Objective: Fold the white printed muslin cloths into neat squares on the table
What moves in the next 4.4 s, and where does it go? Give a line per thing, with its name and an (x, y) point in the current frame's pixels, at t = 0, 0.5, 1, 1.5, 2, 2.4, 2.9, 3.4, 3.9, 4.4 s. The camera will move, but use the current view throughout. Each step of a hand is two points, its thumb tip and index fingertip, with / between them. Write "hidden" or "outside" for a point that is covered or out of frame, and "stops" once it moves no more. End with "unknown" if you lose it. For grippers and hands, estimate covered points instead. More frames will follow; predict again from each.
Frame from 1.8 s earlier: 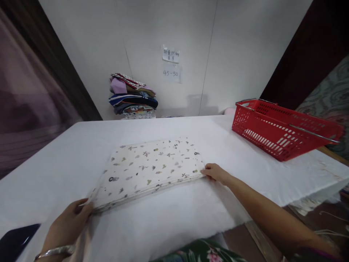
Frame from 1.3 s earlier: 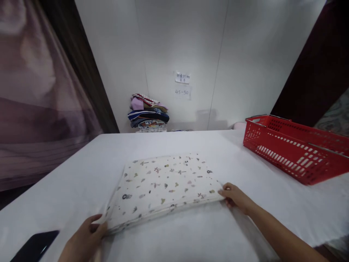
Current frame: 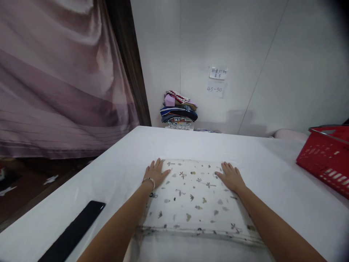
white printed muslin cloth: (195, 195) (195, 195) (195, 195) (195, 195) (195, 195) (191, 189) (194, 192) (197, 194) stops
left hand: (168, 169)/(162, 160) (189, 171)/(184, 160) (179, 169)/(174, 159) (172, 171)/(167, 160) (174, 189)/(174, 178) (228, 242)/(231, 221) (264, 228)/(260, 230) (266, 225)/(261, 227) (270, 234)/(270, 230) (270, 239)/(270, 237)
right hand: (218, 173)/(223, 164) (189, 173)/(192, 163) (203, 172)/(205, 162) (222, 177)/(226, 167) (259, 189)/(255, 185) (258, 203)/(255, 206) (266, 213)/(258, 208) (272, 229)/(257, 202) (275, 229)/(259, 199) (272, 226)/(257, 199)

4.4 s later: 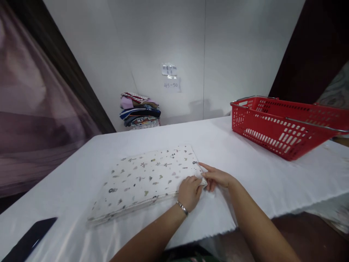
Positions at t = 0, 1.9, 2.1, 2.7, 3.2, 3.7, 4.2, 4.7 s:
white printed muslin cloth: (149, 176) (151, 182) (155, 179) (160, 177) (159, 177) (156, 187) (151, 188) (155, 188)
left hand: (202, 186)/(203, 185) (86, 212)/(92, 210) (98, 202)/(100, 198) (111, 182)/(109, 181) (112, 178)/(113, 183) (112, 180)/(112, 181) (111, 178)/(109, 176) (112, 180)/(109, 181)

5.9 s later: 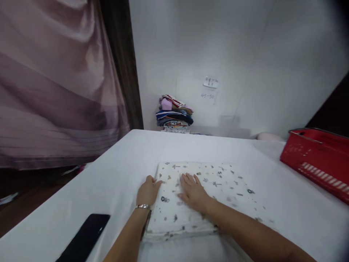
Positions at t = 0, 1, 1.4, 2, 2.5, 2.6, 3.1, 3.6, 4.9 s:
white printed muslin cloth: (203, 195) (201, 193) (201, 191) (204, 190) (203, 190) (202, 189) (198, 190) (200, 189) (208, 191)
left hand: (159, 181)/(155, 182) (215, 179)/(211, 174) (232, 173)/(232, 168) (229, 162)/(226, 162) (232, 161)/(231, 163) (233, 160)/(232, 163) (223, 170)/(217, 163) (225, 176)/(220, 166) (150, 213)/(147, 208)
right hand: (177, 195)/(178, 180) (239, 172)/(241, 175) (237, 171)/(241, 174) (232, 173)/(235, 173) (236, 163)/(233, 158) (234, 161)/(230, 157) (237, 162)/(233, 162) (231, 174)/(231, 164) (244, 226)/(234, 204)

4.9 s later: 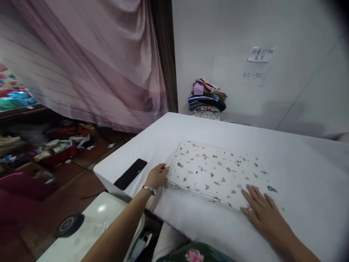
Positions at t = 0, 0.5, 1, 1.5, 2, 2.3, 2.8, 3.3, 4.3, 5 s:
left hand: (167, 168)/(166, 166) (164, 182)/(163, 184) (164, 183)/(163, 181) (163, 182)/(164, 181) (163, 182)/(164, 181) (163, 181)/(164, 181) (162, 182)/(164, 181) (162, 183)/(164, 181) (161, 183)/(162, 180) (162, 182)/(162, 185)
right hand: (244, 210)/(242, 191) (207, 197)/(202, 192) (168, 181)/(169, 182) (170, 177)/(169, 181) (168, 181)/(169, 183) (168, 180)/(169, 183) (168, 179)/(169, 182) (167, 182)/(169, 184) stops

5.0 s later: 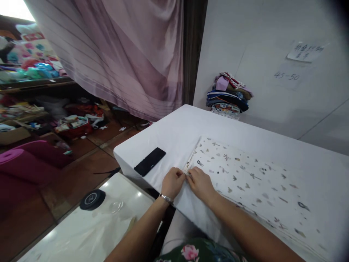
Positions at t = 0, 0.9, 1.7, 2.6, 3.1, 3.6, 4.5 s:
left hand: (183, 175)/(183, 177) (183, 175)/(181, 177) (181, 172)/(181, 174) (185, 174)/(181, 169) (184, 174)/(181, 168) (185, 173)/(182, 169) (186, 170)/(183, 164)
right hand: (188, 176)/(189, 177) (191, 170)/(193, 175) (190, 172)/(191, 174) (189, 176)/(188, 176) (188, 175)/(188, 178) (188, 175)/(187, 178) (259, 223)/(248, 207)

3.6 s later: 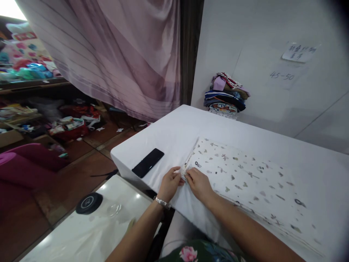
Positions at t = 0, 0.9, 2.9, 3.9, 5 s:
white printed muslin cloth: (239, 178) (240, 176) (237, 180) (234, 177) (247, 178)
left hand: (184, 174)/(181, 169) (185, 170)/(182, 165) (182, 173)/(181, 168) (182, 172)/(179, 169) (203, 159)/(198, 152)
right hand: (186, 176)/(186, 178) (257, 221)/(247, 205) unknown

